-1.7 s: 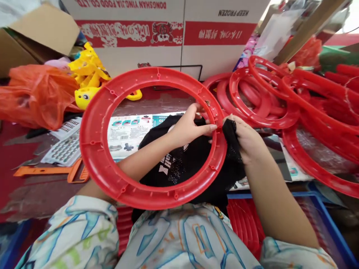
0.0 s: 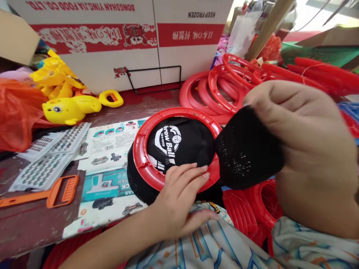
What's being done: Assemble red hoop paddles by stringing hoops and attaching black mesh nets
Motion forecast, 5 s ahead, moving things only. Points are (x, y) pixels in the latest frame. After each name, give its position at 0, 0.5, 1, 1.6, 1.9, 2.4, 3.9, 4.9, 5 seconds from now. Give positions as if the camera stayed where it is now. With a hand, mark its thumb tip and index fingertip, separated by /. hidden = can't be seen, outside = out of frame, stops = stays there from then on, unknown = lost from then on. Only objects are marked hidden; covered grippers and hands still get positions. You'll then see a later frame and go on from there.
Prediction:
red plastic hoop: (178, 149) (178, 149) (178, 149) (178, 149) (178, 149) (183, 165) (182, 164) (179, 168) (178, 168)
black mesh net with logo: (248, 148) (198, 169) (194, 176) (195, 207) (191, 196) (180, 158) (175, 155) (174, 157) (173, 157)
left hand: (217, 214)/(209, 175) (184, 183)/(179, 184) (176, 171)/(175, 172) (182, 209)/(186, 206) (177, 192)/(180, 176) (156, 129)/(159, 126) (155, 125)/(155, 128) (162, 126)/(161, 127) (160, 129)/(158, 130)
right hand: (238, 90)/(240, 113) (191, 154)/(204, 160) (197, 154)/(207, 158) (198, 197)/(205, 205) (186, 173)/(188, 180) (166, 123)/(167, 127) (169, 124)/(164, 125) (171, 126)/(170, 125) (170, 125)/(170, 125)

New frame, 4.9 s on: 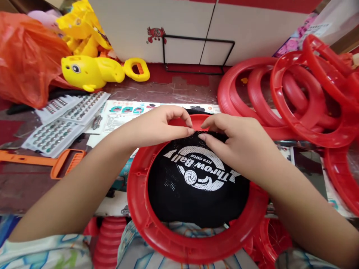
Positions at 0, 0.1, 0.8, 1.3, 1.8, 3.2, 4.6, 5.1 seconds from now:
red plastic hoop: (197, 187) (195, 186) (194, 186) (193, 186) (196, 187) (197, 188) (191, 188) (191, 184)
black mesh net with logo: (197, 178) (197, 177) (193, 177) (192, 177) (198, 176) (198, 177) (193, 181) (190, 178)
left hand: (193, 130)/(190, 130) (190, 133)/(185, 133) (186, 129)/(183, 135) (181, 132)/(182, 135) (191, 130)/(195, 131) (185, 137)/(202, 132) (202, 135)/(205, 134) (199, 127)/(196, 135)
right hand: (204, 133)/(202, 130) (205, 132)/(203, 131) (201, 139)/(193, 133) (203, 144)/(198, 138) (220, 130)/(217, 131) (217, 138)/(214, 136) (227, 146)/(220, 141) (220, 141)/(211, 134)

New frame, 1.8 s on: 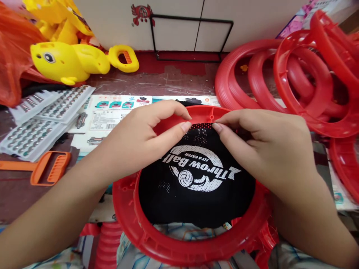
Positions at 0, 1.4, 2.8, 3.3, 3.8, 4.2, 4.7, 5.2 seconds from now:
red plastic hoop: (194, 187) (195, 188) (189, 191) (186, 185) (185, 183) (186, 184) (191, 183) (182, 184)
black mesh net with logo: (195, 176) (195, 176) (189, 182) (185, 179) (185, 176) (186, 176) (187, 176) (181, 176)
left hand: (185, 123)/(190, 124) (179, 131)/(198, 124) (198, 128)/(202, 127) (194, 119)/(191, 129) (196, 116)/(189, 126) (193, 117)/(189, 125) (198, 101)/(203, 104) (194, 108)/(196, 107)
right hand: (219, 122)/(216, 122) (216, 131)/(212, 129) (228, 140)/(220, 135) (220, 135)/(209, 126) (220, 132)/(207, 123) (214, 136)/(206, 126) (218, 135)/(210, 120) (215, 136)/(206, 136)

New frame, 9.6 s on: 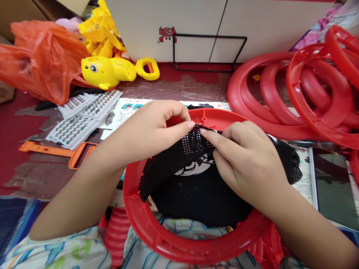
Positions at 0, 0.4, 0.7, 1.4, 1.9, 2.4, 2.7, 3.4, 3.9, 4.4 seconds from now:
black mesh net with logo: (185, 163) (185, 163) (187, 163) (188, 161) (189, 161) (192, 161) (191, 161) (179, 159) stops
left hand: (194, 123)/(187, 131) (193, 122)/(188, 129) (191, 122)/(188, 128) (192, 120)/(189, 127) (190, 122)/(190, 128) (196, 131)/(212, 120) (195, 133)/(212, 123) (204, 103)/(181, 122) (203, 110)/(197, 116) (203, 126)/(201, 128)
right hand: (216, 141)/(201, 131) (214, 139)/(200, 128) (214, 139)/(202, 129) (228, 132)/(215, 129) (227, 132)/(218, 128) (228, 132)/(219, 133) (229, 130)/(219, 129) (217, 143)/(211, 136) (221, 141)/(212, 139) (226, 141)/(208, 133)

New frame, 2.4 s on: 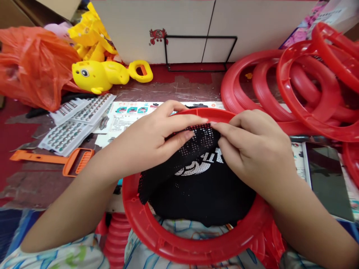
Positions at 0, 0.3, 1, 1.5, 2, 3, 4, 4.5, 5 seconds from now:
red plastic hoop: (198, 185) (198, 185) (192, 188) (191, 185) (190, 185) (195, 184) (188, 185) (189, 185) (191, 183)
black mesh net with logo: (186, 161) (186, 161) (174, 160) (173, 159) (173, 160) (177, 157) (169, 161) stops
left hand: (189, 131)/(205, 119) (188, 133)/(205, 122) (195, 102)/(174, 123) (196, 109)/(190, 116) (196, 125)/(195, 128) (200, 119)/(195, 123) (200, 107)/(185, 118) (195, 120)/(192, 121) (196, 119)/(190, 123)
right hand: (221, 130)/(213, 131) (221, 128)/(213, 128) (211, 141)/(205, 135) (214, 140)/(206, 139) (219, 140)/(201, 132) (218, 134)/(209, 125) (202, 148)/(201, 149) (211, 142)/(202, 139) (213, 136)/(203, 126)

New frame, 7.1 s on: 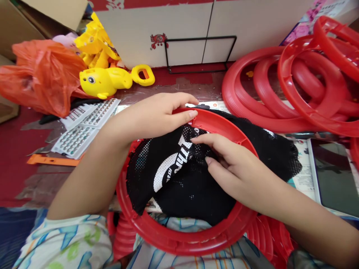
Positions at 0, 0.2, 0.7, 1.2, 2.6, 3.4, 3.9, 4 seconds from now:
red plastic hoop: (189, 182) (189, 182) (190, 182) (190, 183) (195, 185) (192, 167) (183, 168) (185, 171)
black mesh net with logo: (169, 164) (169, 165) (171, 166) (172, 165) (177, 167) (171, 158) (177, 169) (184, 173)
left hand: (196, 112)/(197, 110) (200, 111)/(193, 118) (196, 127)/(197, 127) (200, 121)/(194, 123) (201, 124)/(199, 129) (182, 112)/(185, 109) (166, 107)/(169, 109) (165, 109)/(168, 110)
right hand: (210, 155)/(190, 144) (209, 153)/(191, 152) (225, 144)/(203, 143) (219, 138)/(204, 131) (218, 133)/(215, 133) (191, 169)/(194, 175) (240, 153)/(232, 152) (249, 147)/(241, 146)

